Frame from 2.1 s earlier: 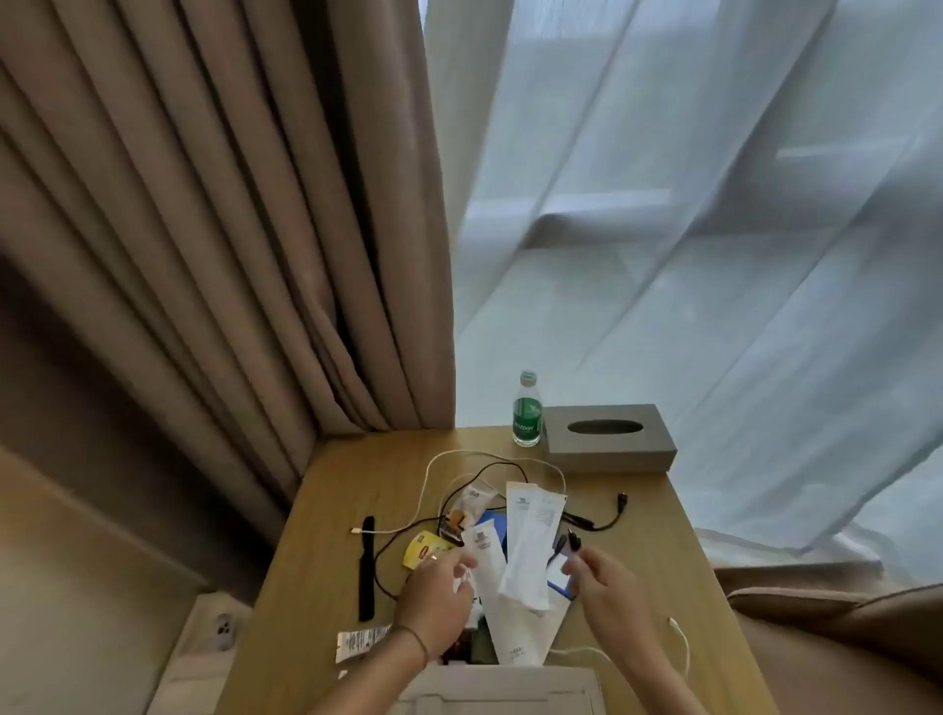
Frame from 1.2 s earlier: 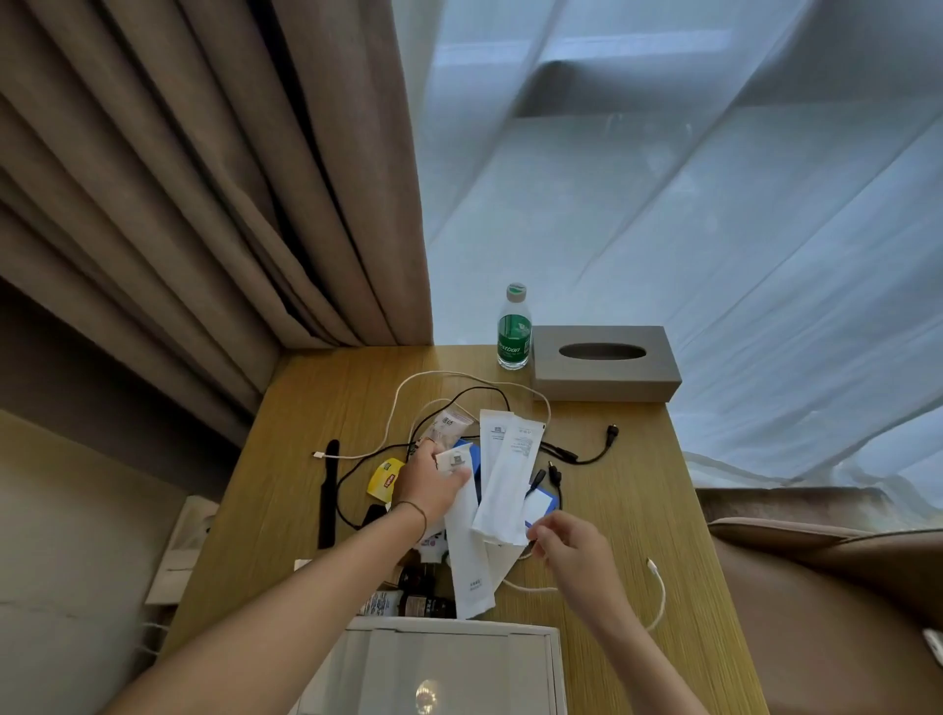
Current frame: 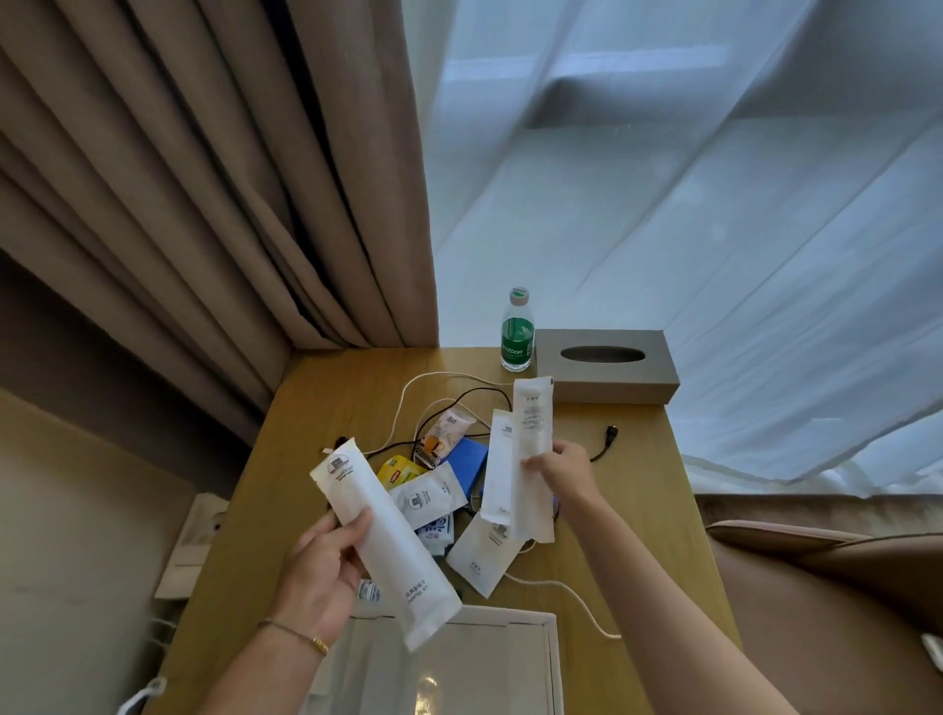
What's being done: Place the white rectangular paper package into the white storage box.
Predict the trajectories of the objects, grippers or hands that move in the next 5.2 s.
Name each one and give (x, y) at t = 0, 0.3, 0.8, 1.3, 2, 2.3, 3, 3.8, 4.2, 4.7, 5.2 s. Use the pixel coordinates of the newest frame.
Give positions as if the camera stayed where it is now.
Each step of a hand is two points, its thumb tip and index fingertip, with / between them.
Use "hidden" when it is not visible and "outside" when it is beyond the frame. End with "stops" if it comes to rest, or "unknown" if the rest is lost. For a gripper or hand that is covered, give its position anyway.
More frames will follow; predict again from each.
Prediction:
long white paper packet: (386, 543) (360, 596) (290, 645) (244, 680) outside outside outside (452, 714) stops
long white packet with printed text: (532, 458) (505, 502) outside outside (405, 704) stops
left hand: (372, 519)/(372, 497) (345, 563)/(344, 537) (273, 629)/(280, 599) (223, 668)/(233, 632) (347, 704)/(351, 685) (420, 704)/(415, 689) (462, 704)/(437, 694) (408, 624)/(423, 600) (401, 531)/(424, 523) (385, 525)/(406, 519) (392, 510)/(408, 499)
right hand: (526, 462)/(527, 446) (500, 488)/(497, 472) (416, 700)/(404, 674) outside/(422, 714) (444, 687)/outside outside outside (513, 549)/(501, 561) (523, 468)/(510, 460) (497, 456)/(528, 430) (495, 462)/(493, 450)

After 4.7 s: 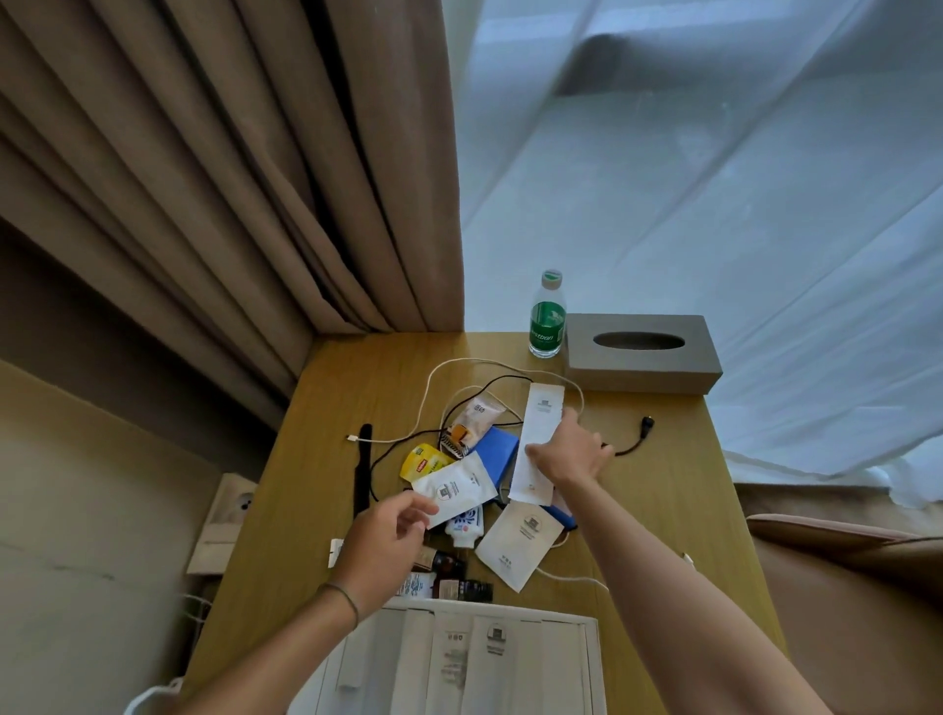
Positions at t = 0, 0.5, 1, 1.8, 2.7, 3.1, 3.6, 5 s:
long flat white paper packet: (536, 442) (530, 451) (524, 505) (534, 684) outside (540, 713) (530, 706) (530, 706)
small white paper sachet: (455, 488) (457, 488) (464, 486) (416, 519) (374, 697) outside outside outside
small white paper sachet: (519, 543) (519, 543) (519, 543) (519, 543) (519, 543) (519, 543) (519, 543) (505, 559)
left hand: (415, 519)/(438, 515) (420, 502)/(437, 491) (455, 505)/(446, 456) (412, 540)/(399, 507) outside/(357, 694) outside/(363, 709) outside (439, 614)/(452, 601)
right hand: (528, 448)/(560, 421) (528, 455)/(526, 443) (514, 498)/(525, 471) (517, 677)/(506, 710) outside outside outside/(521, 714) (530, 525)/(510, 514)

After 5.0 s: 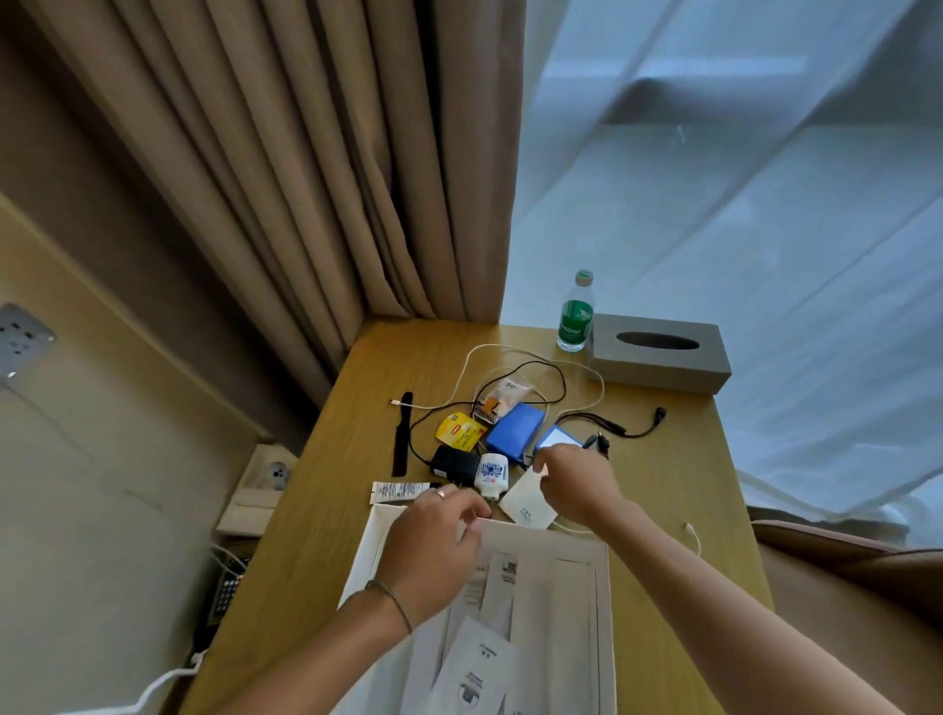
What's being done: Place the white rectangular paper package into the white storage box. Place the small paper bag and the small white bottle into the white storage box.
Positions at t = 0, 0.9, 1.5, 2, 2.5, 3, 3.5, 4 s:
small white paper sachet: (529, 501) (558, 437) (560, 440) (551, 434) (513, 531) (485, 596) (475, 598) (476, 583)
translucent packet with patterned edge: (502, 398) (502, 398) (513, 388) (484, 371) (450, 429) (419, 490) (413, 569) (474, 665)
left hand: (481, 511)/(491, 505) (487, 426)/(497, 420) (528, 398)/(501, 383) (478, 358)/(483, 363) (459, 421)/(453, 411) (424, 489)/(401, 498) (417, 555)/(390, 562) (486, 646)/(479, 615)
right hand: (553, 474)/(535, 466) (549, 425)/(550, 421) (556, 430)/(556, 424) (546, 432)/(548, 419) (521, 525)/(516, 514) (494, 595)/(493, 579) (482, 588)/(499, 588) (537, 580)/(537, 601)

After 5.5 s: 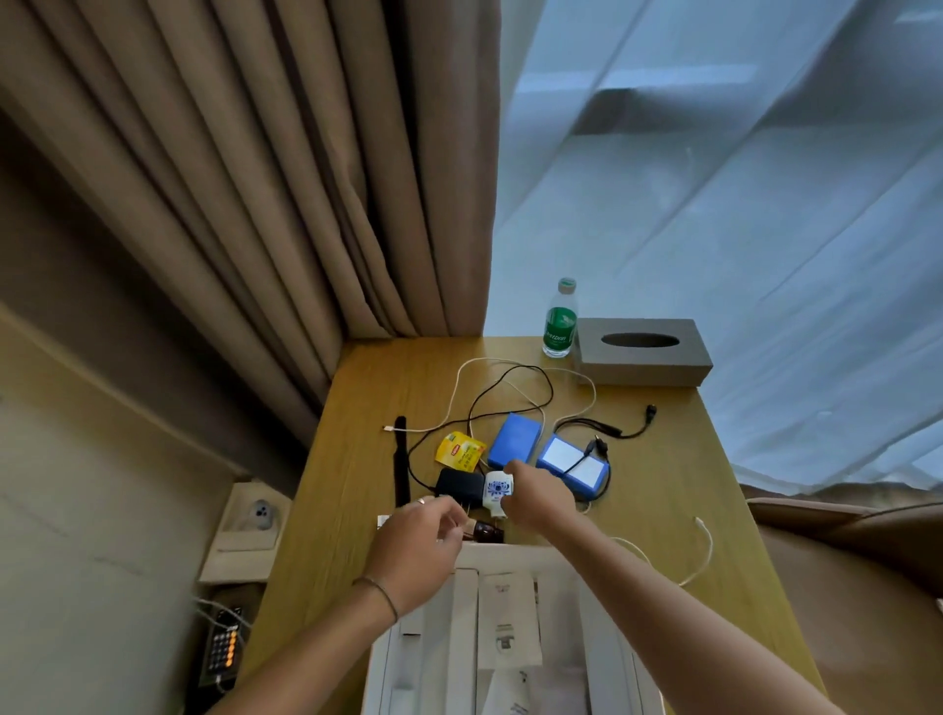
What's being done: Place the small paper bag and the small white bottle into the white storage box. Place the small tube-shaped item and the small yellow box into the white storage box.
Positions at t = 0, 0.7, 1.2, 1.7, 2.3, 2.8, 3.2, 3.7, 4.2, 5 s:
white bottle-shaped plug with blue pattern: (498, 491) (501, 479) (535, 470) (532, 502) (477, 611) (440, 592) (439, 595) stops
small brown bottle: (482, 531) (482, 532) (491, 541) (493, 480) (432, 534) (369, 639) (430, 659) outside outside outside
left hand: (458, 520)/(467, 521) (462, 511)/(471, 511) (475, 530)/(492, 519) (497, 490)/(496, 468) (426, 528)/(425, 490) (365, 639)/(354, 605) (429, 680)/(432, 644) outside/(445, 685) (447, 702)/(427, 686) (426, 494)/(435, 485)
right hand: (507, 495)/(507, 473) (487, 489)/(503, 465) (510, 470)/(525, 456) (519, 509)/(518, 486) (465, 635)/(471, 604) (420, 603)/(439, 600) (453, 602)/(458, 606) (497, 651)/(485, 651) (488, 618)/(475, 622) (480, 499)/(481, 505)

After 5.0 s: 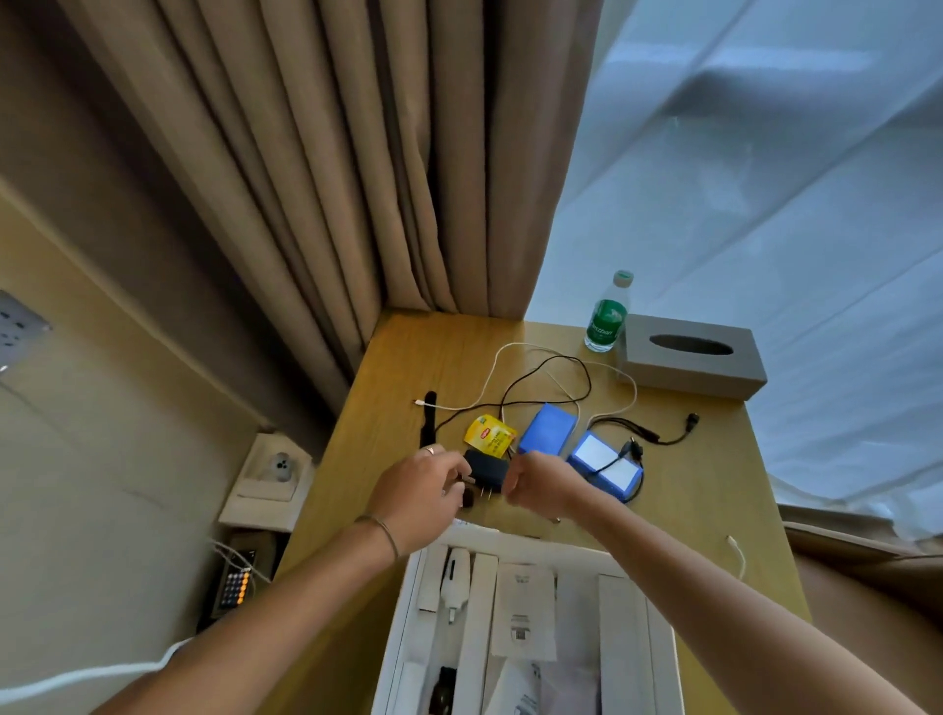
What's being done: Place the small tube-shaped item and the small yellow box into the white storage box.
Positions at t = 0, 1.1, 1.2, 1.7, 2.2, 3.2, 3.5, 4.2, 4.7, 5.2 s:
small brown bottle: hidden (509, 523) (506, 506) (494, 473) (445, 592) (443, 701) stops
small white tube with black cap: hidden (450, 498) (451, 499) (440, 499) (406, 463) (417, 582) (474, 612) (578, 625) (588, 610) (588, 610)
left hand: (461, 476)/(469, 469) (444, 490)/(454, 472) (448, 492)/(455, 472) (442, 508)/(437, 493) (412, 482)/(398, 469) (429, 586)/(417, 536) (488, 601)/(481, 568) (585, 644)/(570, 595) (583, 605)/(588, 600) (498, 460)/(505, 462)
right hand: (511, 488)/(510, 494) (497, 515)/(504, 513) (495, 496)/(500, 490) (482, 466)/(488, 458) (437, 604)/(442, 562) (431, 683)/(433, 660) (514, 638)/(502, 625) (629, 653)/(605, 643) (632, 613)/(606, 598) (571, 474)/(551, 475)

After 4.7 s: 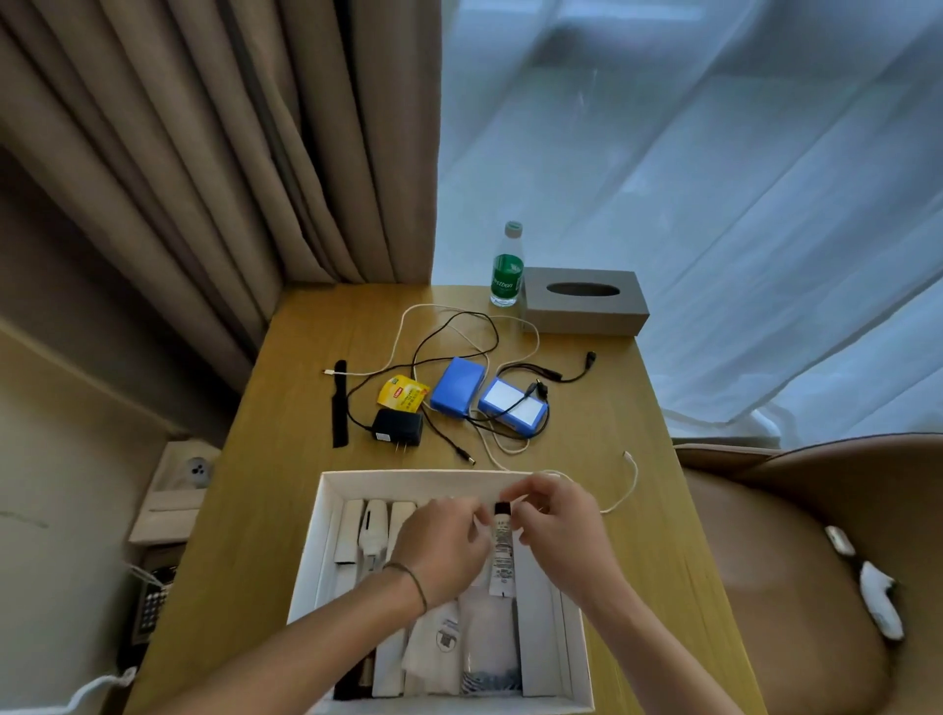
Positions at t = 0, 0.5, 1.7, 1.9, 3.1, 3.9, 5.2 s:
small white tube with black cap: (373, 486) (373, 486) (373, 486) (374, 488) (382, 401) (491, 556) (487, 555)
yellow tea bag packet: (402, 392) (402, 392) (390, 372) (365, 369) (306, 421) (355, 509) (486, 656)
left hand: (487, 521)/(494, 518) (400, 404)/(408, 406) (397, 367)/(385, 355) (364, 370)/(362, 369) (306, 406)/(307, 402) (354, 499)/(357, 489) (473, 630)/(481, 619)
right hand: (525, 513)/(500, 504) (468, 405)/(448, 407) (407, 439)/(390, 440) (388, 462)/(380, 458) (366, 388)/(366, 387) (483, 549)/(493, 560) (501, 540)/(503, 564)

